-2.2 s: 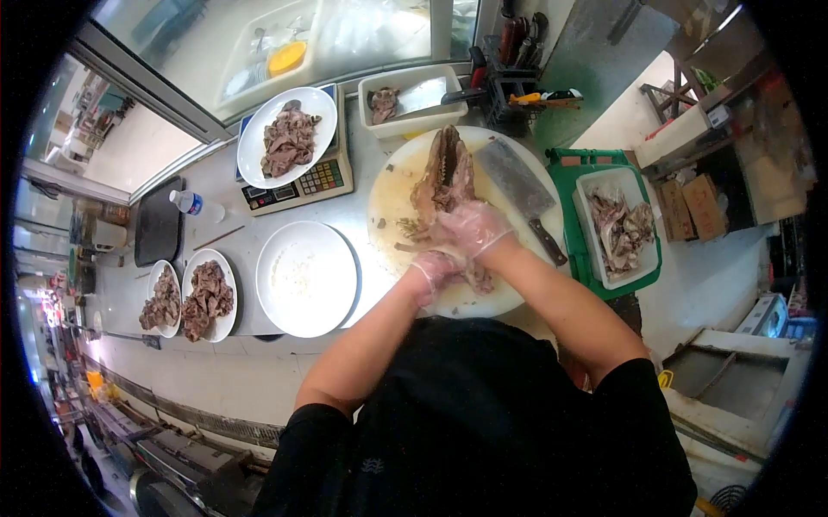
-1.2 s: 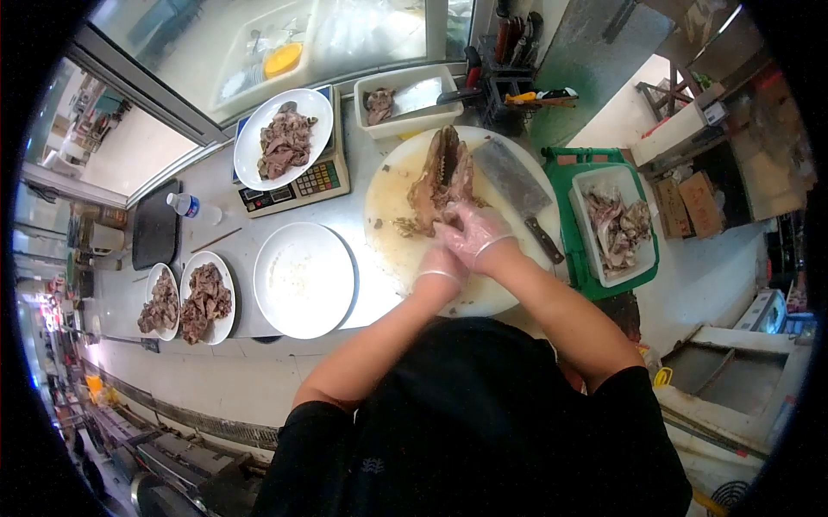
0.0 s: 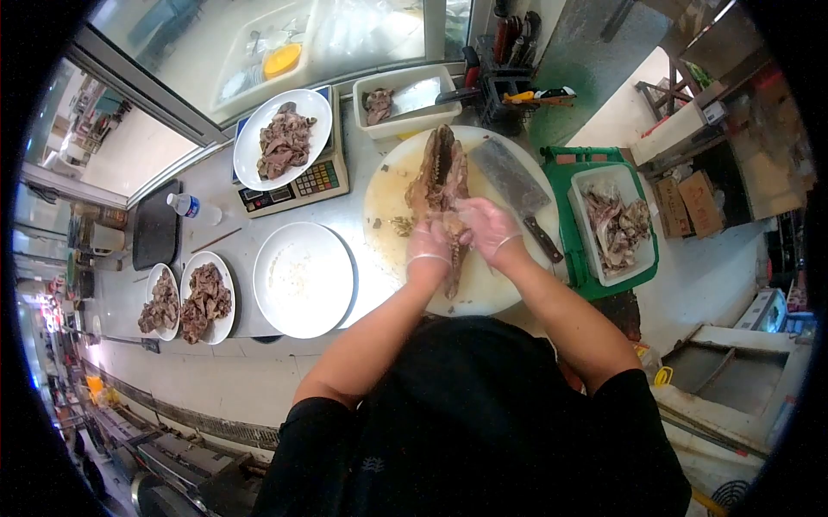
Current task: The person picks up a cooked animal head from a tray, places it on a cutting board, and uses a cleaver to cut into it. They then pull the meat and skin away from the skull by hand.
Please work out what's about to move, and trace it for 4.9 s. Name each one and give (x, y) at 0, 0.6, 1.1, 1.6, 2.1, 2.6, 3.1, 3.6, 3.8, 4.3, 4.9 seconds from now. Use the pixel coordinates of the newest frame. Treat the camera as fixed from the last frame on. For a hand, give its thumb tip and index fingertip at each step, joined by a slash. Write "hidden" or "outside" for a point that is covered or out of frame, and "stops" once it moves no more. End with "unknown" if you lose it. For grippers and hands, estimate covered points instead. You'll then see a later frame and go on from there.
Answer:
jawbone with teeth: (455, 251) (458, 228) (460, 227) (462, 226) (466, 224) (463, 226) (468, 224) (470, 221) (470, 219) (479, 202) (483, 198)
left hand: (439, 221)/(434, 221) (454, 235)/(445, 234) (452, 236)/(443, 231) (435, 229)/(435, 234) (441, 241)/(444, 226) (443, 216)/(443, 221) (461, 232)/(455, 212) (454, 237)/(453, 219) (457, 233)/(449, 224) (465, 239)/(461, 227) (451, 236)/(450, 226)
right hand: (463, 209)/(457, 210) (483, 204)/(475, 198) (482, 207)/(477, 198) (493, 213)/(486, 200) (483, 215)/(482, 204) (492, 214)/(490, 202) (488, 205)/(488, 197) (487, 203)/(488, 194) (487, 206)/(488, 195) (512, 192)/(513, 181) (523, 184)/(523, 173)

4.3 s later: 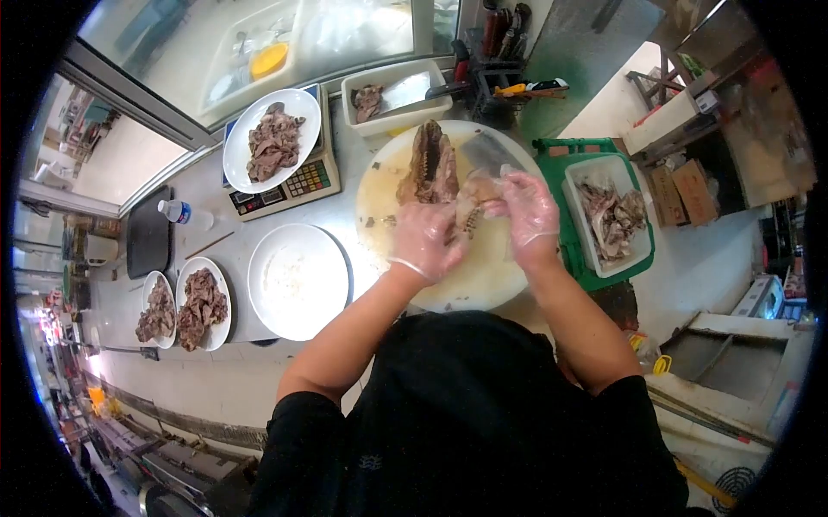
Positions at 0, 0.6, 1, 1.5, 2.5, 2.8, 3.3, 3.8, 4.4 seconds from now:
cooked animal head: (430, 174) (431, 178) (434, 182) (441, 188) (418, 193) (412, 197) (428, 208) (452, 220) (444, 219)
jawbone with teeth: (472, 198) (476, 194) (530, 174) (612, 218) hidden hidden hidden hidden hidden
left hand: (459, 236)/(454, 224) (445, 233)/(444, 223) (442, 247)/(448, 234) (447, 259)/(453, 252) (412, 140)/(405, 135) (387, 142)/(380, 141) (400, 158)/(393, 151) (451, 206)/(455, 190) (441, 202)/(440, 188)
right hand: (505, 187)/(506, 176) (516, 179)/(516, 168) (581, 159)/(577, 154) (629, 208)/(632, 197) (438, 216)/(440, 197) (442, 234)/(447, 212) (486, 257)/(482, 251) (473, 241)/(470, 227) (464, 246)/(466, 244)

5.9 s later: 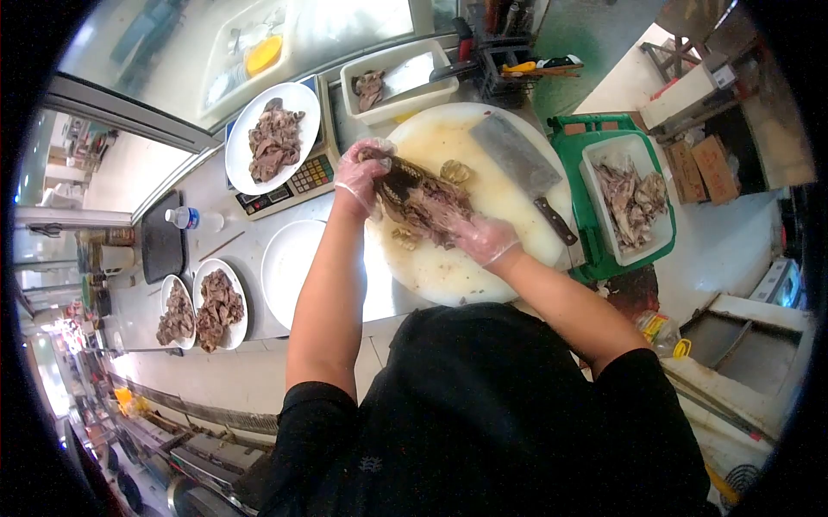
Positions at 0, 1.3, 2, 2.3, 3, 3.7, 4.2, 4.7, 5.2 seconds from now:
cooked animal head: (419, 198) (419, 196) (427, 200) (429, 199) (438, 203) (435, 202) (444, 205) (455, 211) (466, 216)
left hand: (382, 166)/(376, 147) (392, 163)/(388, 144) (395, 164)/(390, 146) (402, 163)/(398, 145) (412, 166)/(410, 149) (416, 171)/(414, 151) (419, 173)/(419, 154) (424, 180)/(420, 159) (438, 200)/(436, 179)
right hand: (460, 241)/(453, 223) (459, 218)/(460, 207) (475, 217)/(483, 214) (472, 204)/(478, 201) (489, 203)/(486, 206) (467, 221)/(472, 224) (503, 198)/(500, 208) (592, 189)/(580, 197) (574, 219)/(581, 202)

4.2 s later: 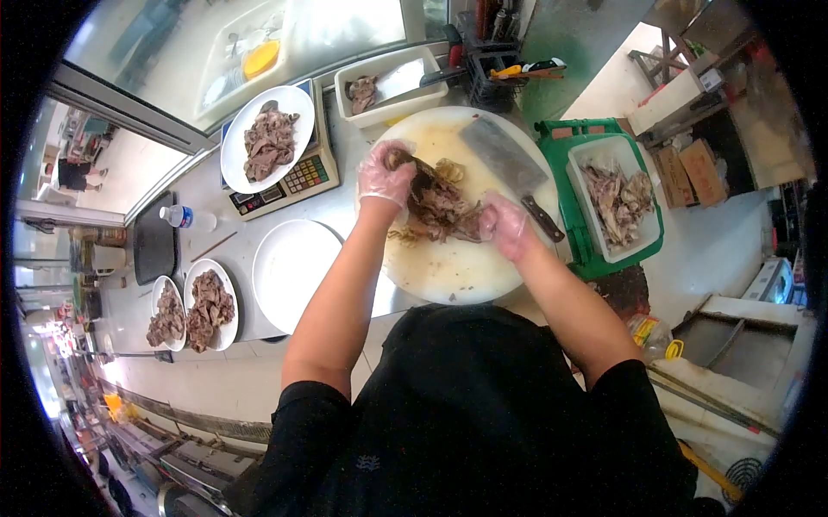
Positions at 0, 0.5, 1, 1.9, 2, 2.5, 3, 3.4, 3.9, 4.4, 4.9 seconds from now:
cooked animal head: (433, 200) (444, 204) (454, 209) (442, 203) (442, 202) (418, 216) stops
left hand: (409, 169)/(409, 150) (413, 175)/(410, 155) (427, 193)/(425, 174) (440, 218)/(423, 168) (437, 218)/(421, 167) (418, 216)/(418, 182) (405, 217)/(409, 198) (413, 230)/(424, 206) (398, 219)/(406, 208) (396, 213)/(391, 205) (395, 209)/(393, 203)
right hand: (490, 194)/(488, 204) (577, 185)/(565, 194) (561, 215)/(567, 199) (525, 214)/(525, 189) (507, 214)/(503, 183) (427, 216)/(415, 202) (422, 221)/(414, 212) (426, 227)/(420, 222) (424, 217)/(418, 212) (433, 209)/(428, 199) (429, 201)/(421, 190)

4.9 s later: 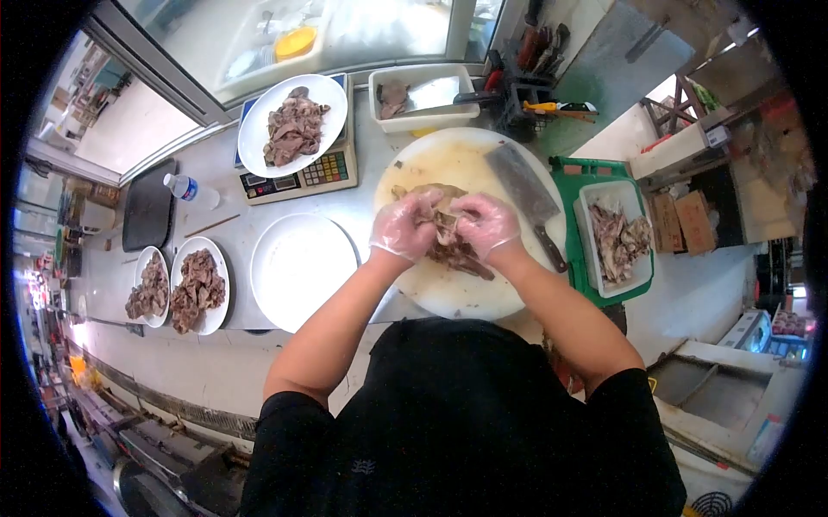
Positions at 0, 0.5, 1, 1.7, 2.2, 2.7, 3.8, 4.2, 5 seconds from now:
left hand: (428, 220)/(427, 214) (428, 224)/(423, 209) (417, 228)/(424, 202) (420, 232)/(422, 205) (416, 223)/(421, 201) (411, 207)/(417, 187) (414, 223)/(420, 195) (415, 216)/(420, 199) (431, 195)/(433, 191)
right hand: (462, 218)/(456, 207) (459, 224)/(461, 208) (460, 227)/(460, 212) (459, 215)/(461, 204) (459, 207)/(462, 207) (460, 192)/(462, 193) (459, 218)/(457, 195) (467, 212)/(464, 197) (473, 203)/(479, 189)

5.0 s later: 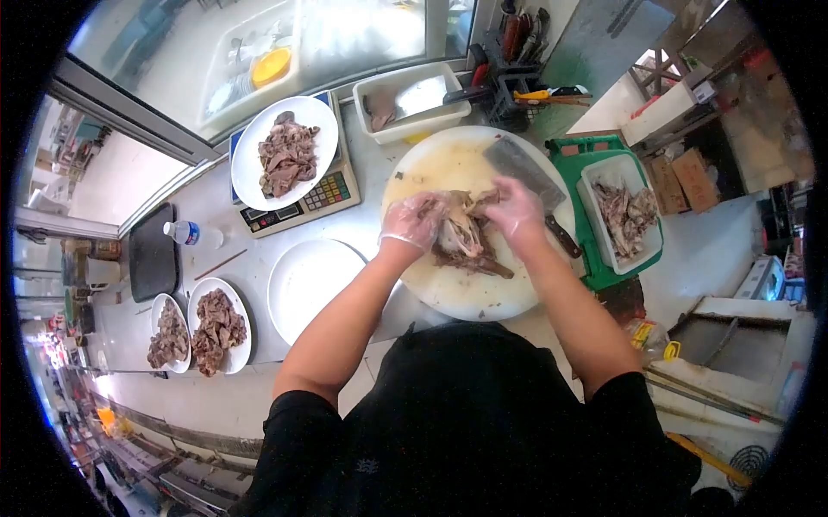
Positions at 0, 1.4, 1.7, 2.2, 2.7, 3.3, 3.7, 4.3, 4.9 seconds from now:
left hand: (440, 206)/(441, 202) (443, 222)/(449, 215) (441, 224)/(444, 218) (444, 223)/(443, 223) (445, 218)/(444, 212) stops
right hand: (483, 208)/(486, 192) (469, 252)/(478, 242) (469, 251)/(478, 241) (472, 253)/(481, 240) (469, 249)/(480, 241) stops

